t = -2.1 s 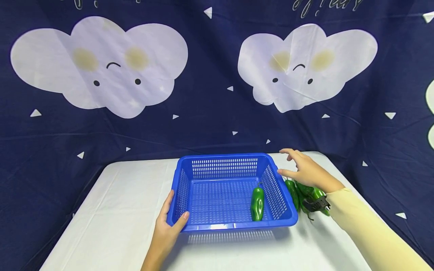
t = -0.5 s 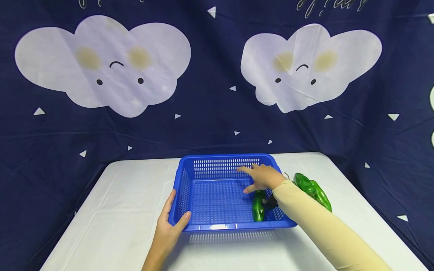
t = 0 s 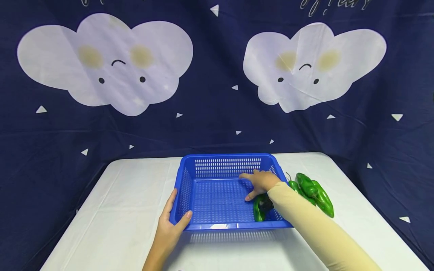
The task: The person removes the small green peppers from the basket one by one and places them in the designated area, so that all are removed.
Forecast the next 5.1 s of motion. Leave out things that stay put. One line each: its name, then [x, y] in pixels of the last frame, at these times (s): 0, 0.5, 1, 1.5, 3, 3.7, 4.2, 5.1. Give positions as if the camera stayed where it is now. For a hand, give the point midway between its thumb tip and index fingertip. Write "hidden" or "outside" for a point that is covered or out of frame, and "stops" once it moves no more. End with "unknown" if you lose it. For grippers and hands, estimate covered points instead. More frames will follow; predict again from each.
small green pepper: [259, 206] [259, 206] [258, 208] [258, 207] [253, 200] [252, 195] [250, 193] [247, 190]

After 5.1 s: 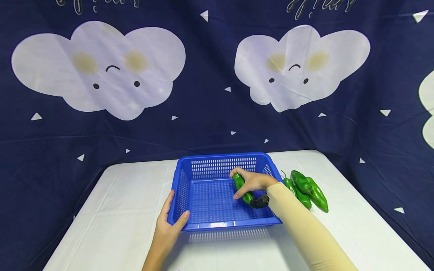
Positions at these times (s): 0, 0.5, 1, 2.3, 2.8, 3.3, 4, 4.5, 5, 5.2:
small green pepper: [243, 189] [243, 189] [243, 189] [244, 188] [249, 183] [269, 181] [306, 185] [309, 190] [304, 195] [303, 196]
right hand: [233, 189] [233, 189] [233, 190] [233, 188] [238, 182] [257, 180] [294, 180] [299, 186] [291, 190] [291, 189]

